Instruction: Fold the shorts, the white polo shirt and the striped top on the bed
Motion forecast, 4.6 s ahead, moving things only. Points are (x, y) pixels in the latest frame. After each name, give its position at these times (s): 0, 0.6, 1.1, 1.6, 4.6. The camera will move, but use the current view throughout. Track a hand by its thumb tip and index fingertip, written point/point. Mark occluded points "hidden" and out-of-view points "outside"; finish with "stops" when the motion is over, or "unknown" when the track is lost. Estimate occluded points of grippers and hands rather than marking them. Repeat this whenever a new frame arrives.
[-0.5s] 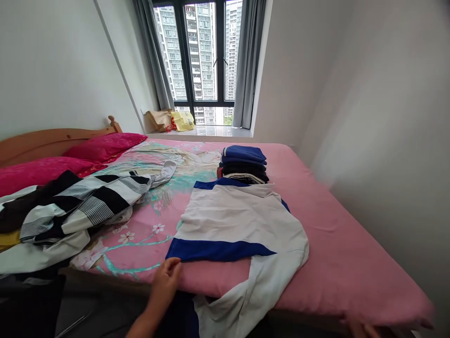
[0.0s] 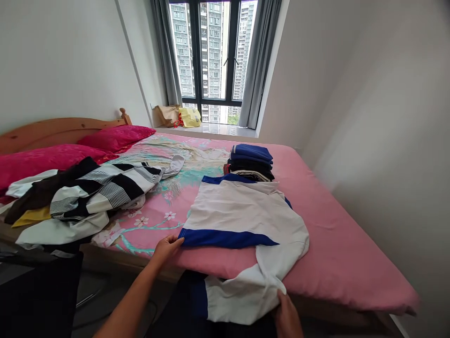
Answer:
white long-sleeved polo shirt with blue panels: (243, 216) (237, 218) (236, 218) (236, 216) (237, 191)
left hand: (184, 237)/(177, 245) (180, 247)/(172, 256) (179, 244)/(176, 247) (180, 253)/(184, 247) (192, 212)/(195, 213)
right hand: (265, 293)/(258, 285) (331, 296)/(328, 303) (275, 278)/(273, 272) (287, 262)/(281, 258) (276, 216)/(272, 218)

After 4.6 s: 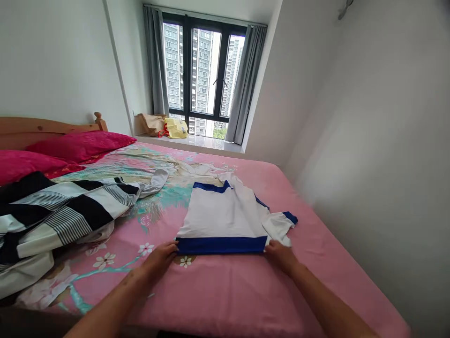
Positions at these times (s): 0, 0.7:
white long-sleeved polo shirt with blue panels: (231, 218) (232, 245)
left hand: (178, 247)/(181, 248) (167, 274)/(173, 272)
right hand: (273, 248)/(269, 249) (286, 298)/(281, 298)

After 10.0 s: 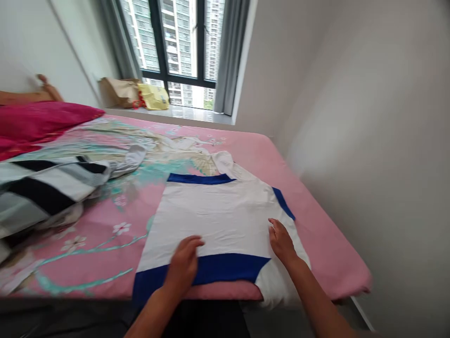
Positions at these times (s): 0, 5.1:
white long-sleeved polo shirt with blue panels: (219, 223) (225, 206)
right hand: (271, 226)/(268, 219) (290, 229)/(291, 233)

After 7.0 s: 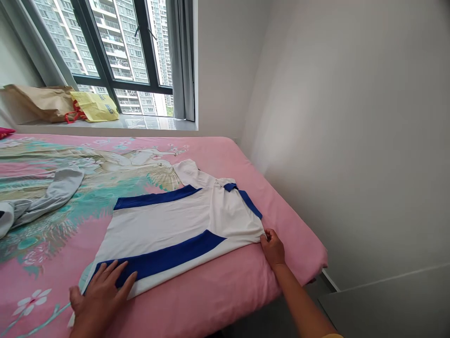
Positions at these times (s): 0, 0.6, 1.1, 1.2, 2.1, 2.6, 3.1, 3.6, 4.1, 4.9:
white long-sleeved polo shirt with blue panels: (188, 223) (196, 214) (206, 215) (204, 214) (196, 213) (195, 211) (187, 221) (187, 221) (187, 221) (193, 215)
left hand: (139, 259)/(138, 248) (231, 190)/(234, 185) (227, 164)/(225, 165) (221, 154)/(220, 154) (203, 143)/(201, 143) (223, 249)/(226, 245) (190, 261)/(193, 244) (97, 280)/(107, 260) (129, 250)/(133, 240) (196, 180)/(197, 173)
right hand: (263, 235)/(263, 232) (261, 231)/(261, 231) (263, 231)/(263, 226) (264, 232)/(264, 224) (265, 229)/(264, 226) (263, 229)/(264, 222) (244, 240)/(239, 230) (217, 262)/(213, 247) (216, 258)/(208, 247) (215, 252)/(210, 236)

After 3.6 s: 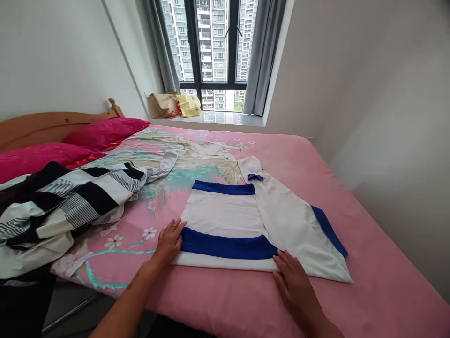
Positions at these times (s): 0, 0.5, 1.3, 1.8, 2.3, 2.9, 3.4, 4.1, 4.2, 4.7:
white long-sleeved polo shirt with blue panels: (250, 221) (250, 221) (254, 212) (258, 212) (259, 226) (250, 228) (253, 226) (252, 226) (252, 225) (245, 223)
left hand: (181, 234)/(187, 223) (203, 223)/(205, 216) (262, 176)/(264, 169) (266, 162)/(269, 162) (268, 193)/(276, 197) (180, 241)/(187, 230) (180, 238)/(186, 228) (181, 243)/(187, 228) (180, 244)/(186, 228) (207, 256)/(212, 240)
right hand: (277, 275)/(275, 257) (277, 270)/(269, 254) (274, 261)/(271, 242) (280, 262)/(273, 241) (276, 270)/(273, 245) (274, 271)/(278, 246) (279, 264)/(278, 248) (282, 260)/(283, 243) (281, 259)/(283, 242) (287, 256)/(285, 240)

